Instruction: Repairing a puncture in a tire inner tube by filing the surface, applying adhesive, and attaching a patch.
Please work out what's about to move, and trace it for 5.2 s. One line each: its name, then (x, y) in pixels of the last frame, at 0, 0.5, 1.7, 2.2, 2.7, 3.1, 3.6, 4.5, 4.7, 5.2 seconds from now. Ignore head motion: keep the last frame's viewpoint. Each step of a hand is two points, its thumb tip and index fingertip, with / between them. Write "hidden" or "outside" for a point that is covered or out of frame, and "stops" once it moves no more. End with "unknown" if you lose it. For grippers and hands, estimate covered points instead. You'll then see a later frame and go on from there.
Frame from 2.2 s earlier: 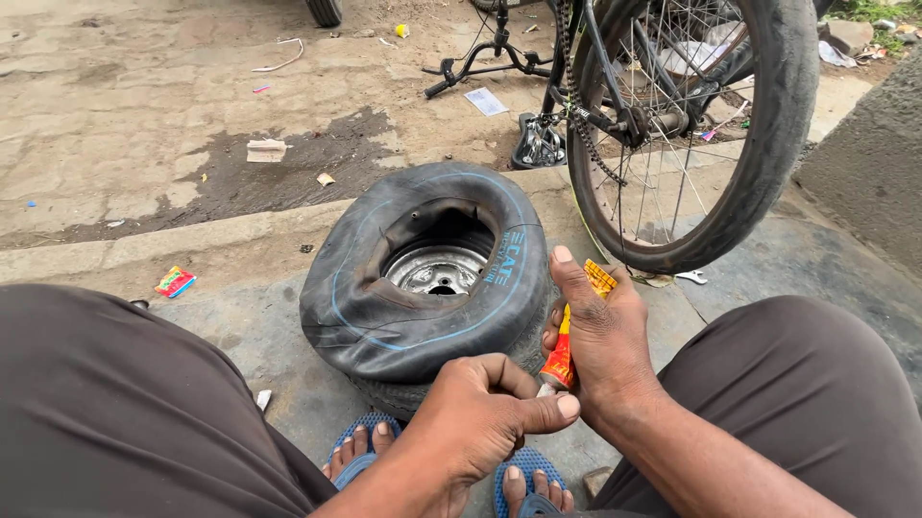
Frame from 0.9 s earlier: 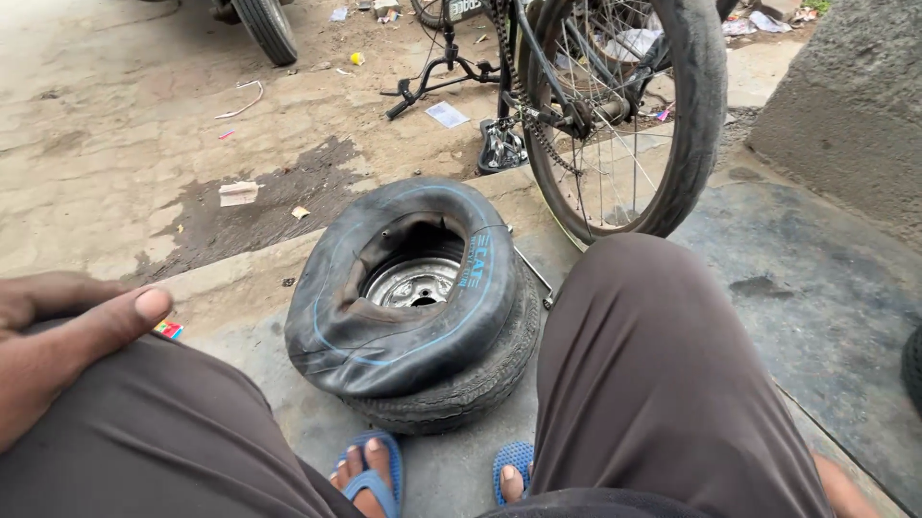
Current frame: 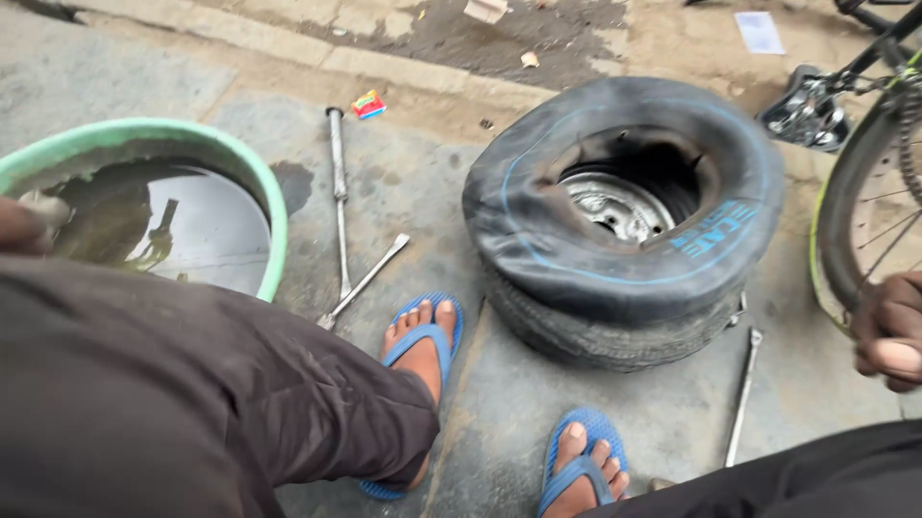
yellow patch packet: hidden hidden hidden hidden hidden outside (708, 107) (723, 84) (712, 96) (728, 101)

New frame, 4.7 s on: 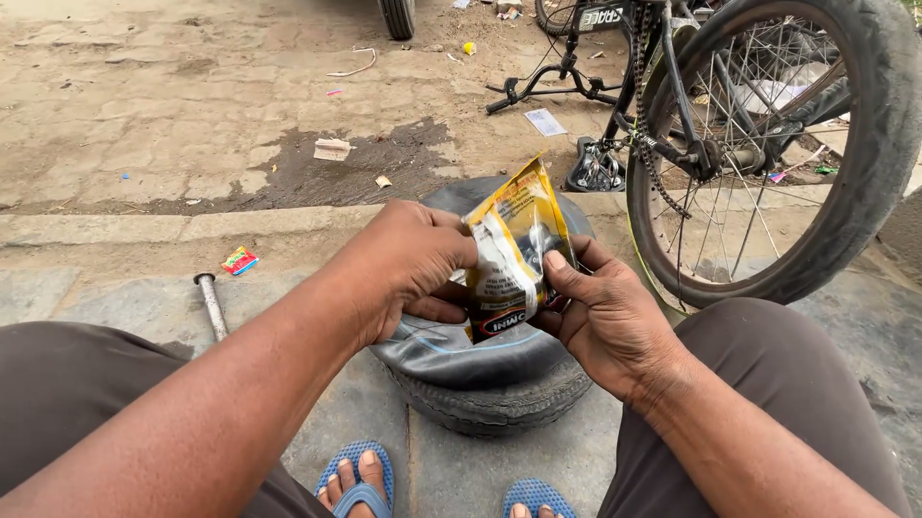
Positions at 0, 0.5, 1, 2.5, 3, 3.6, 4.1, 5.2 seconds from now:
yellow patch packet: (514, 253) (527, 252) (528, 253) (546, 244) outside hidden hidden hidden
left hand: (479, 257)/(494, 254) (483, 252)/(487, 251) (481, 225)/(473, 231) (503, 205)/(497, 218) outside unknown
right hand: (555, 253)/(540, 239) (561, 252)/(550, 242) (566, 251)/(553, 242) (583, 249)/(568, 239) (467, 259)/(428, 274) (421, 307)/(406, 326) (421, 324)/(401, 337) (468, 306)/(475, 296)

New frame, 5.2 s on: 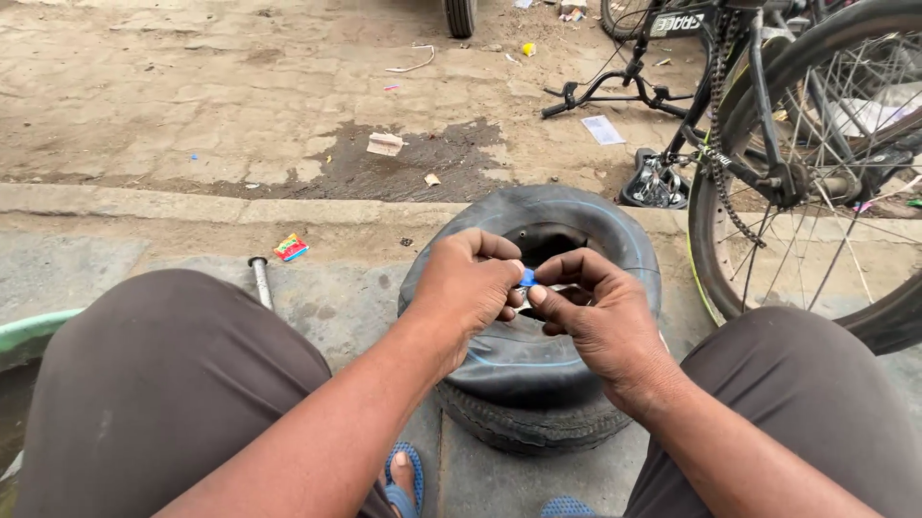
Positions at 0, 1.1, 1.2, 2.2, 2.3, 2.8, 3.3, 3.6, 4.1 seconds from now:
small round rubber patch: (526, 279) (542, 292) (540, 286) (548, 299) (547, 296) (533, 294) (492, 259) (537, 306) (543, 294)
blue patch backing film: (527, 278) (540, 290) (538, 283) hidden hidden (536, 292) (503, 359) (425, 464) (425, 464)
left hand: (521, 268)/(521, 264) (535, 292)/(531, 289) (532, 286)/(531, 276) (543, 296)/(539, 298) (544, 303)/(539, 306) (525, 289)/(523, 291) (485, 258)/(486, 259) (531, 303)/(526, 300) (532, 290)/(530, 301)
right hand: (531, 290)/(538, 281) (559, 291)/(578, 273) (560, 288)/(578, 269) (560, 287)/(564, 273) (555, 291)/(560, 278) (564, 290)/(569, 270) (544, 312)/(557, 297) (549, 304)/(558, 286) (554, 300)/(564, 279)

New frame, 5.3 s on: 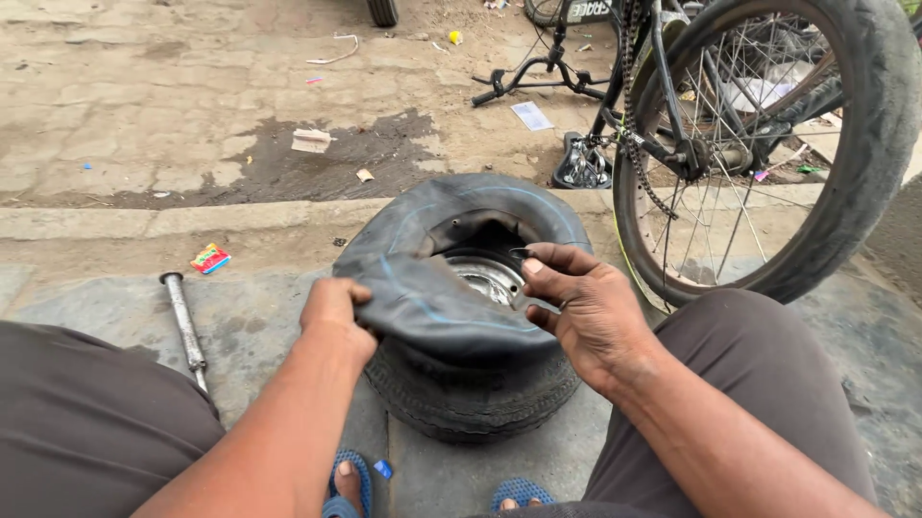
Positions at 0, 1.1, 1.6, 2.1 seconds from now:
small round rubber patch: (520, 252) (394, 234) (363, 259) (368, 265)
black inner tube with blue markings: (461, 270) (366, 329) stops
left hand: (370, 285)/(366, 277) (371, 307)/(376, 280) (377, 317)/(384, 283) (379, 326)/(389, 287)
right hand: (530, 267)/(530, 257) (419, 232)/(416, 230) (386, 251)/(392, 249) (399, 255)/(415, 249)

